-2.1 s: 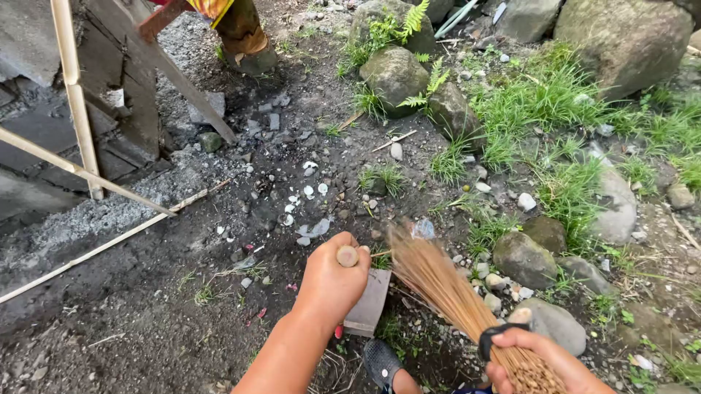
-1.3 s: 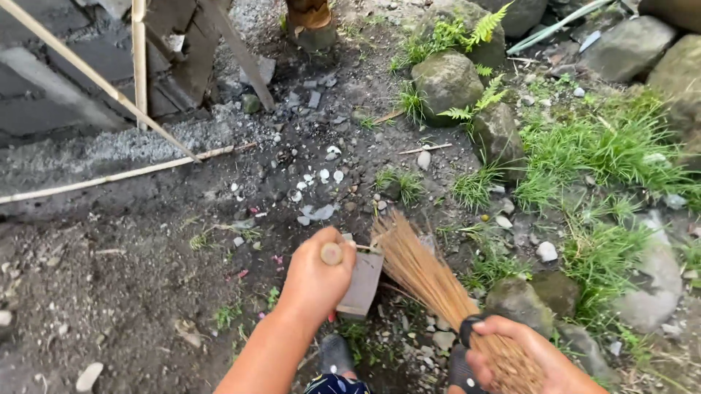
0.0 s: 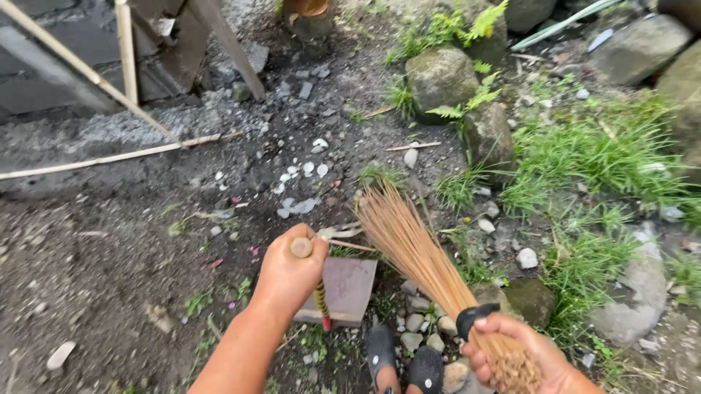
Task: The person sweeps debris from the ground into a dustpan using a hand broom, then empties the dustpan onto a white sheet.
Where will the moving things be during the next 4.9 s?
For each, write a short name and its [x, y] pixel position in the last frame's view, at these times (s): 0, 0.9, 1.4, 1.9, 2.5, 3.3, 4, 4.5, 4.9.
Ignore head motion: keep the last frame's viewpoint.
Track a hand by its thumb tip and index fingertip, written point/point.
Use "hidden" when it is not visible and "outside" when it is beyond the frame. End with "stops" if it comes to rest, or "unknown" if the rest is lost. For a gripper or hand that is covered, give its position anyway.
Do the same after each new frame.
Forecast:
stick hand broom: [440, 279] [433, 298] [406, 273] [506, 257] [495, 244] [512, 245] [475, 230] [447, 216] [436, 201]
long-handled dustpan: [340, 289] [331, 285] [352, 268] [410, 231] [461, 209] [463, 207] [438, 206] [429, 204] [420, 191]
crumpled clear plastic scrap: hidden [359, 197] [364, 196] [370, 195] [370, 195] [370, 195] [355, 169] [366, 153] [378, 136]
left hand: [321, 240]/[314, 252] [350, 236]/[343, 241] [363, 209]/[352, 221] [415, 190]/[404, 200] [465, 179]/[453, 188] [459, 174]/[450, 184] [430, 173]/[419, 185] [416, 166]/[411, 176] [405, 156]/[398, 169]
right hand: [484, 319]/[469, 336] [441, 315]/[438, 329] [419, 302]/[417, 313] [516, 293]/[516, 310] [510, 261]/[505, 275] [548, 281]/[544, 296] [514, 263]/[509, 277] [484, 245]/[479, 254] [442, 217]/[446, 230]

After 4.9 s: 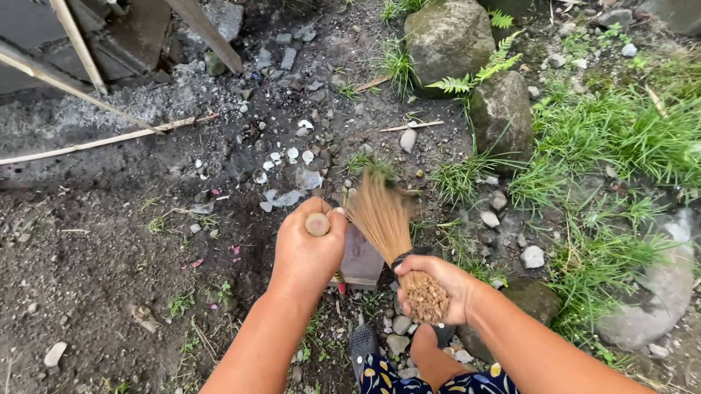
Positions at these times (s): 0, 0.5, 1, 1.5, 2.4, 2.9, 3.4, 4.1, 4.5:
stick hand broom: [396, 243] [463, 231] [460, 221] [383, 170] [397, 128] [369, 130] [370, 121] [359, 86] [370, 39]
long-handled dustpan: [357, 260] [368, 237] [368, 217] [329, 186] [292, 139] [286, 136] [287, 131] [269, 104] [280, 59]
short thin wooden stick: [412, 126] [412, 126] [412, 126] [412, 126] [388, 104] [362, 80] [325, 40] [321, 59] [319, 64]
left hand: [339, 212]/[331, 229] [347, 198]/[342, 217] [345, 169]/[337, 187] [312, 126]/[303, 145] [285, 80]/[281, 97] [275, 74]/[271, 91] [276, 73]/[272, 89] [245, 42]/[244, 61] [244, 12]/[246, 31]
right hand: [402, 266]/[407, 279] [465, 255]/[466, 267] [491, 262]/[487, 274] [404, 204]/[407, 214] [412, 153]/[416, 166] [402, 143]/[403, 159] [378, 138]/[384, 149] [383, 94]/[387, 106] [369, 47]/[376, 55]

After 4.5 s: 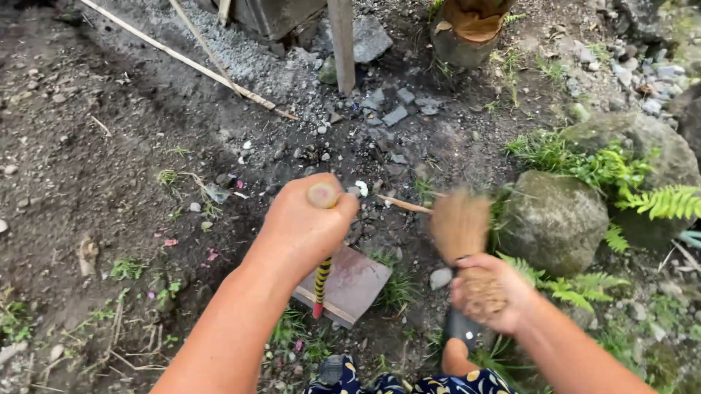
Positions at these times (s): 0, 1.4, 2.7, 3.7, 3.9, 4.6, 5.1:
stick hand broom: [469, 252] [506, 260] [516, 303] [470, 311] [436, 338] [330, 388] outside
long-handled dustpan: [344, 285] [425, 298] [393, 352] [380, 388] outside outside outside
crumpled clear plastic scrap: [320, 241] [320, 241] [320, 241] [320, 241] [320, 241] [320, 241] [369, 229]
short thin wooden stick: [405, 204] [381, 238] stops
left hand: [348, 198]/[336, 216] [393, 240]/[385, 256] [369, 294]/[360, 309] [333, 340]/[331, 363] [291, 391]/outside outside outside
right hand: [462, 260]/[462, 270] [549, 295]/[540, 306] [536, 333]/[531, 341] [517, 334]/[493, 353] [479, 359]/[451, 375] [360, 393]/[361, 393] outside

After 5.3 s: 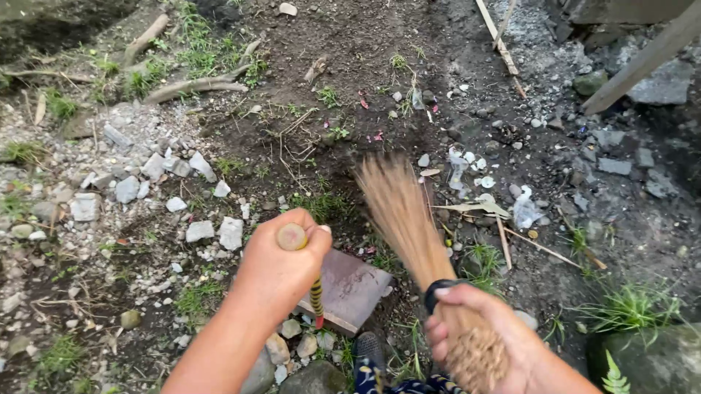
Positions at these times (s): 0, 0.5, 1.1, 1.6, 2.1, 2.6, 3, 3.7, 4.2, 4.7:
stick hand broom: [430, 268] [366, 236] [365, 284] [407, 319] [455, 302] [510, 303] [540, 310] [528, 322] [510, 318] [501, 302]
long-handled dustpan: [347, 290] [305, 307] [311, 313] [326, 314] [349, 305] [373, 288] [381, 287] [382, 298] stops
left hand: [325, 233]/[317, 252] [279, 243]/[274, 262] [291, 239]/[280, 256] [318, 237]/[309, 253] [343, 236]/[330, 250] [369, 221]/[356, 236] [379, 214]/[364, 229] [383, 230]/[369, 242] [390, 233]/[378, 246] [389, 236]/[376, 247]
right hand: [441, 293]/[438, 305] [387, 251]/[385, 254] [396, 295]/[389, 311] [442, 369]/[435, 387] [489, 364]/[466, 356] [538, 363]/[527, 358] [576, 357]/[565, 363] [573, 376]/[557, 375] [540, 364]/[524, 375] [525, 343]/[506, 353]

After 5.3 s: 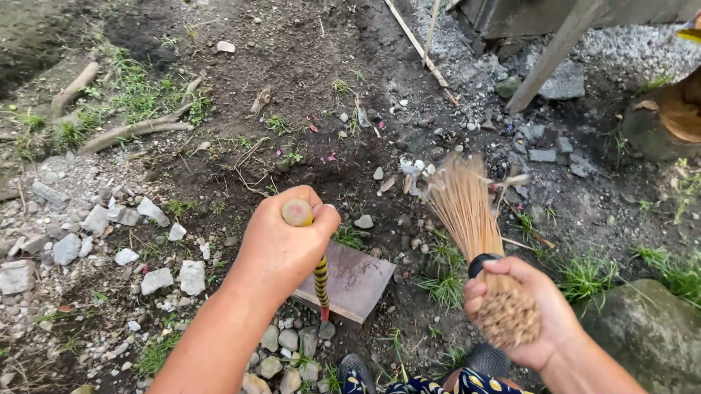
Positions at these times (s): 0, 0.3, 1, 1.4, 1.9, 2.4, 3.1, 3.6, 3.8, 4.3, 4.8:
stick hand broom: [480, 246] [407, 234] [322, 202] [370, 207] [374, 201] [356, 153] [349, 105] [397, 91] [404, 97] [441, 139] [486, 179]
long-handled dustpan: [350, 281] [352, 273] [310, 261] [320, 255] [304, 244] [329, 170] [340, 95] [340, 72] [345, 80] [377, 97] [414, 127]
left hand: [328, 214]/[317, 232] [337, 204]/[325, 222] [288, 199]/[282, 219] [300, 205]/[293, 223] [274, 180]/[262, 203] [305, 123]/[294, 141] [314, 54]/[304, 71] [334, 37]/[321, 51] [339, 43]/[326, 57] [366, 61]/[353, 75] [403, 85]/[390, 94]
right hand: [490, 262]/[488, 273] [428, 249]/[420, 261] [337, 229]/[339, 236] [369, 244]/[367, 251] [373, 226]/[373, 234] [374, 161]/[372, 171] [368, 119]/[366, 129] [403, 108]/[399, 120] [425, 107]/[416, 118] [470, 153]/[451, 166] [515, 206]/[499, 219]

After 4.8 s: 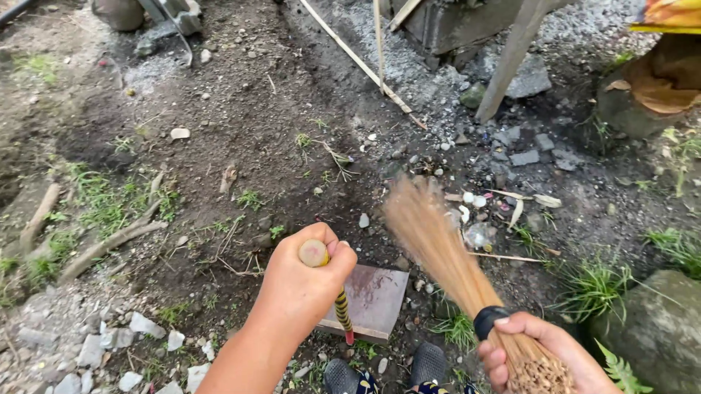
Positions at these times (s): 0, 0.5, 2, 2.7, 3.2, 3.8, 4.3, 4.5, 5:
stick hand broom: [468, 287] [491, 323] [507, 311] [534, 279] [500, 314] [486, 312] [541, 299] [491, 308] [505, 285]
long-handled dustpan: [369, 301] [387, 301] [412, 295] [422, 292] [422, 294] [426, 290] [434, 294] [434, 291] [429, 288]
crumpled clear plastic scrap: [479, 234] [479, 234] [479, 234] [479, 234] [479, 234] [479, 234] [551, 187] [596, 177] [596, 177]
left hand: [346, 250]/[335, 264] [379, 253]/[360, 267] [409, 246]/[393, 253] [418, 244]/[400, 255] [423, 242]/[405, 251] [425, 243]/[409, 250] [432, 244]/[413, 253] [438, 239]/[419, 250] [426, 240]/[408, 249]
right hand: [505, 323]/[493, 335] [539, 367]/[524, 381] [553, 377]/[543, 389] [558, 319]/[550, 327] [531, 369]/[522, 363] outside/[527, 383] [559, 355]/[551, 362] [531, 375]/[526, 383] [517, 346]/[512, 353]

